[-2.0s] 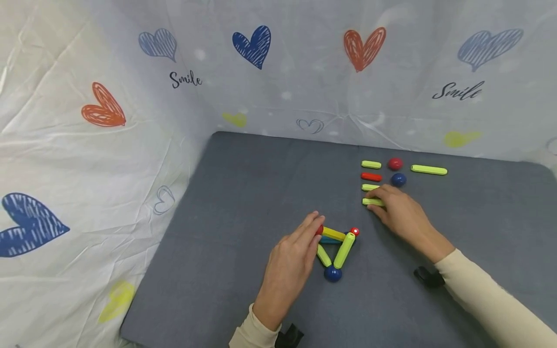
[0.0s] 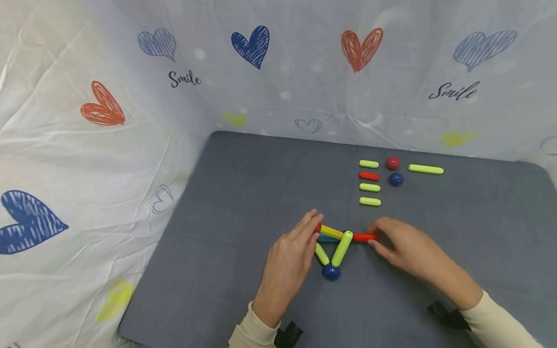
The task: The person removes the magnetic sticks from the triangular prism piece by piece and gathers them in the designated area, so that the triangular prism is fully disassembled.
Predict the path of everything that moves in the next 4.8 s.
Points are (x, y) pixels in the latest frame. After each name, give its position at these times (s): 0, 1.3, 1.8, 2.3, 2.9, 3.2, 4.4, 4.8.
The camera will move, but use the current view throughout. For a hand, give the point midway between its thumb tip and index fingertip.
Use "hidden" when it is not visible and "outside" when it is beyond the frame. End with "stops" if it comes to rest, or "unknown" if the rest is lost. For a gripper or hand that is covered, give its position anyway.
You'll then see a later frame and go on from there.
short red magnetic stick: (365, 238) (364, 241) (374, 216) stops
long lime magnetic stick: (342, 248) (342, 248) (342, 248) (342, 248) (342, 248) (342, 248) (353, 282) (351, 283)
right hand: (368, 241) (354, 242) (369, 220) (365, 216) (366, 215) (352, 223) (341, 285) (339, 284)

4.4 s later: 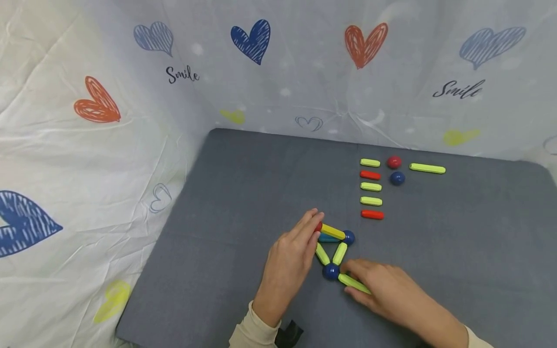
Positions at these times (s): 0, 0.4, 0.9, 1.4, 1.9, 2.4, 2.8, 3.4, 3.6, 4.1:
long lime magnetic stick: (354, 283) (353, 284) (360, 282) (401, 235) (427, 199) (430, 182) (428, 182) (434, 185) stops
right hand: (342, 286) (340, 285) (345, 276) (389, 238) (415, 202) (418, 183) (417, 184) (350, 207) (325, 223) (309, 234)

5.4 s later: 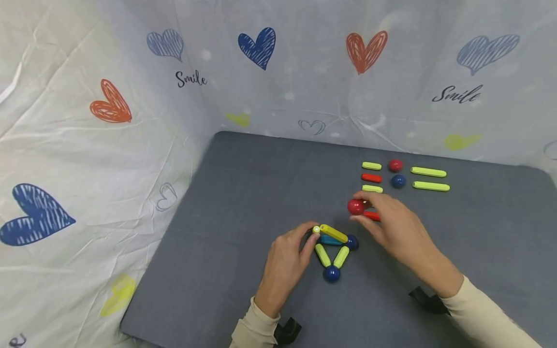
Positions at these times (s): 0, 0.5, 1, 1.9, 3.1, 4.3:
red magnetic ball: (356, 206) (406, 200) (402, 198) stops
long yellow magnetic stick: (334, 233) (334, 233) (334, 233) (334, 233) (345, 228) (395, 215)
right hand: (352, 211) (400, 204) (398, 203) (399, 199) (343, 237) (396, 222)

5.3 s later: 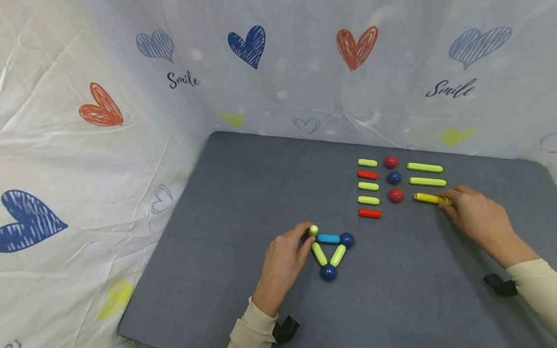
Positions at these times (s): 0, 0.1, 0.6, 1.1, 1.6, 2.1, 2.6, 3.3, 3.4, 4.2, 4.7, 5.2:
short lime magnetic stick: (313, 230) (313, 231) (314, 230) (313, 230) (313, 230) (312, 235) (320, 236) (370, 226) stops
right hand: (437, 203) (437, 203) (436, 202) (370, 209) (312, 233) (308, 239) (318, 238) (368, 229) (367, 230) (354, 238) (341, 251) (342, 253)

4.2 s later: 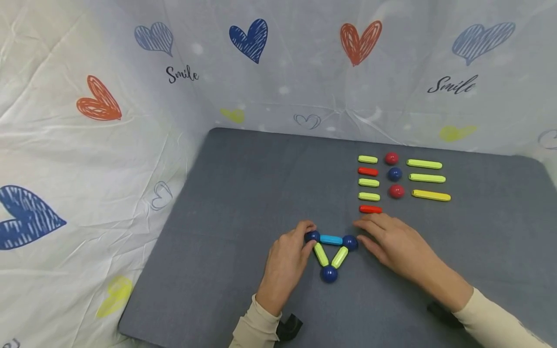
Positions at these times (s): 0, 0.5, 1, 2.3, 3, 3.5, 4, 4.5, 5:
blue magnetic ball: (350, 243) (349, 244) (348, 245) (375, 225) (403, 208) stops
right hand: (356, 234) (343, 247) (343, 250) (366, 240) (397, 210) (396, 211) (378, 216) (332, 275) (336, 274)

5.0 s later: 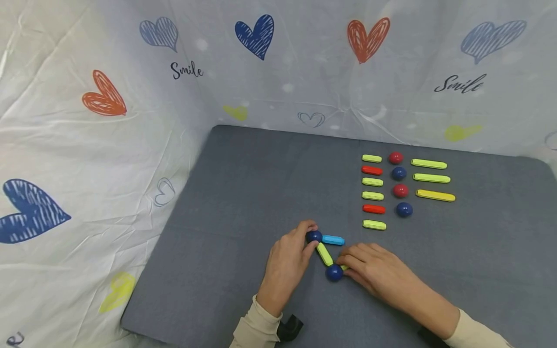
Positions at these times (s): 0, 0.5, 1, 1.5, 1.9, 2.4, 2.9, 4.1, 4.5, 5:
short lime magnetic stick: (346, 267) (353, 269) (371, 248) (375, 239) stops
short blue magnetic stick: (333, 240) (328, 241) (324, 245) (324, 246) (324, 246) (324, 246) hidden (370, 239) (373, 255) (373, 258)
blue magnetic ball: (334, 273) (340, 272) (345, 272) stops
blue magnetic ball: (314, 237) (310, 244) (307, 254) (310, 257) stops
left hand: (316, 235) (312, 243) (312, 255) (313, 259) stops
right hand: (339, 272) (346, 273) (363, 251) (370, 242) (368, 242) (348, 242) (315, 252) (363, 241) (364, 255) (366, 259)

